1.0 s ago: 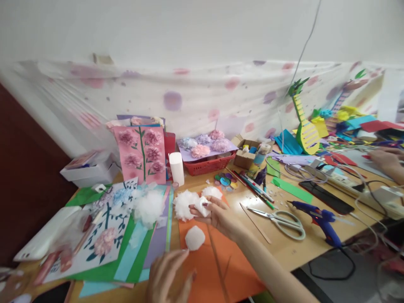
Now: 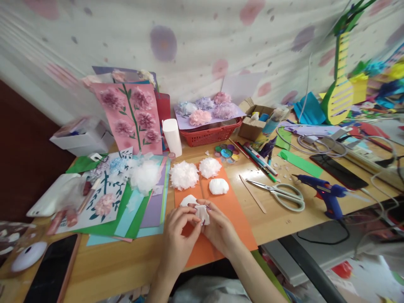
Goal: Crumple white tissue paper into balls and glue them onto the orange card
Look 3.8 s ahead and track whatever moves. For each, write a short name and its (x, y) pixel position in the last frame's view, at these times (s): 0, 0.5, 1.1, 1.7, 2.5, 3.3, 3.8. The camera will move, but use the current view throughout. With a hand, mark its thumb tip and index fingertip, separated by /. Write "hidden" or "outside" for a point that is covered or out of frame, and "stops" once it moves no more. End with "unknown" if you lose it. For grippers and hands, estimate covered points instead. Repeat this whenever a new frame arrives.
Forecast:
stack of white tissue paper squares: (202, 214) (202, 216) (200, 219) (199, 218) (197, 221) (197, 224) (215, 235)
left hand: (196, 219)/(199, 224) (193, 220)/(192, 225) (190, 218)/(194, 220) (192, 223)/(194, 228) (188, 221)/(190, 221) (184, 224)/(189, 228) (176, 218)/(181, 219)
right hand: (206, 210)/(200, 203) (204, 213)/(200, 206) (202, 224)/(197, 207) (203, 217)/(197, 207) (199, 221)/(193, 207) (199, 218)/(192, 210) (209, 228)/(214, 232)

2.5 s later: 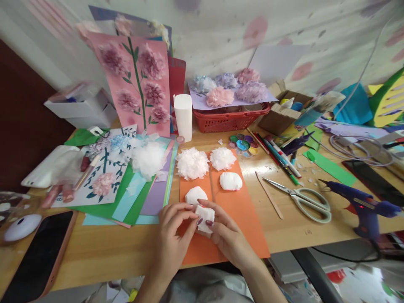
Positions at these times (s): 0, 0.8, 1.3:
stack of white tissue paper squares: (205, 219) (205, 223) (225, 239)
left hand: (194, 216)/(197, 218) (189, 219)/(195, 225) (181, 212)/(186, 213)
right hand: (208, 221)/(202, 203) (209, 217)/(200, 205) (219, 230)/(224, 234)

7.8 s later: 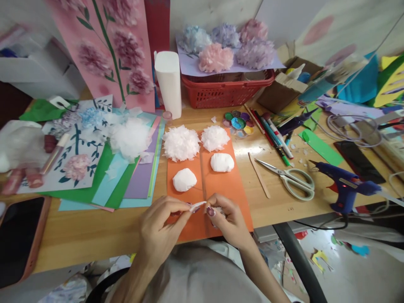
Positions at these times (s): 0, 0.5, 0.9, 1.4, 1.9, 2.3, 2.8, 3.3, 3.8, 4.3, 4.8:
stack of white tissue paper squares: (199, 206) (205, 204) (205, 203) (203, 203) (204, 205) (202, 204) (224, 208) (220, 217) (207, 215) (210, 215) (208, 213)
left hand: (188, 206)/(190, 213) (197, 209)/(197, 213) (194, 211)/(205, 204) (192, 205)/(200, 201) (193, 211)/(204, 207) (193, 209)/(197, 205) (187, 202)/(182, 205) (194, 210)/(193, 212) (205, 214)/(201, 203) (211, 221)/(206, 204) (199, 214)/(203, 215)
right hand: (205, 208)/(207, 217) (205, 206)/(205, 217) (207, 205)/(205, 215) (206, 206)/(204, 217) (206, 207)/(204, 218) (207, 208)/(208, 219) (220, 208)/(230, 219) (216, 213)/(207, 214) (209, 215)/(206, 219) (208, 220)/(211, 224) (210, 214)/(208, 221)

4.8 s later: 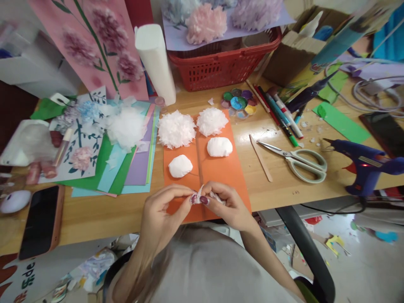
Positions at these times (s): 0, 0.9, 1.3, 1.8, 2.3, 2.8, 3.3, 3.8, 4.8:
stack of white tissue paper squares: (199, 196) (198, 190) (198, 188) (195, 190) (193, 191) (203, 190) (199, 185) (199, 184) (163, 174)
left hand: (191, 197)/(195, 198) (185, 194)/(199, 191) (189, 197)/(203, 187) (191, 190)/(199, 190) (167, 177)/(172, 179) (188, 194)/(195, 190) (183, 191)/(191, 189) (193, 195)/(199, 188) (118, 150)/(123, 151)
right hand: (200, 197)/(200, 204) (202, 191)/(203, 200) (201, 192)/(199, 197) (199, 193)/(198, 199) (200, 194)/(202, 200) (201, 194)/(200, 200) (200, 193)/(201, 199) (200, 192)/(198, 199) (162, 179)/(163, 186)

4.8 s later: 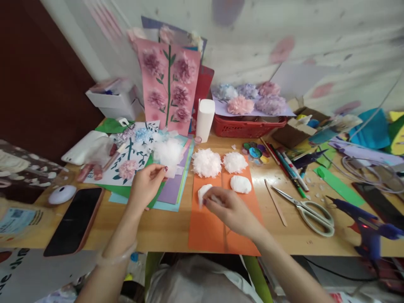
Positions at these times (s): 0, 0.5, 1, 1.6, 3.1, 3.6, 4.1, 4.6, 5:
stack of white tissue paper squares: (203, 197) (188, 153) (223, 105) (235, 99) (272, 112) (278, 111) (281, 113) (280, 113) (269, 116)
left hand: (167, 170)/(167, 171) (153, 154)/(160, 148) (224, 112)/(215, 105) (228, 103)/(222, 112) (214, 88)/(194, 87) (200, 85)/(192, 86) (220, 96)/(213, 90) (245, 106)/(237, 114) (258, 108)/(241, 129)
right hand: (202, 201)/(203, 208) (180, 140)/(178, 147) (224, 89)/(216, 85) (233, 87)/(231, 104) (296, 53)/(260, 53) (307, 54)/(259, 49) (357, 36)/(263, 36) outside/(273, 30) unknown

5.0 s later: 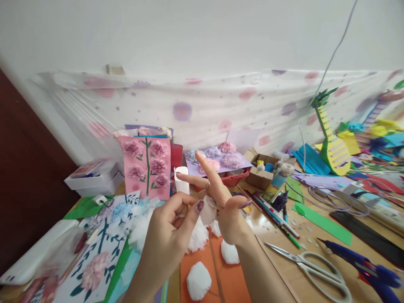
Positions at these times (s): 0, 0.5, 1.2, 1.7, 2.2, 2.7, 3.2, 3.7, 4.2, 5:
stack of white tissue paper squares: (208, 210) (212, 213) (210, 213) (221, 205) (213, 204) (218, 198) (203, 206) (220, 206) (283, 238) hidden
left hand: (202, 201)/(198, 214) (181, 194)/(175, 200) (202, 203)/(200, 212) (207, 208)/(203, 201) (198, 203)/(199, 216) (122, 178)/(125, 200) (185, 188)/(181, 208) (175, 193)/(192, 192) (160, 211)/(176, 194) unknown
right hand: (248, 194)/(196, 154) (252, 191)/(192, 160) (246, 197)/(196, 156) (271, 179)/(213, 144) (247, 193)/(210, 149) (257, 184)/(211, 149) (177, 204)/(173, 192) (207, 181)/(207, 189) (259, 195)/(258, 200) unknown

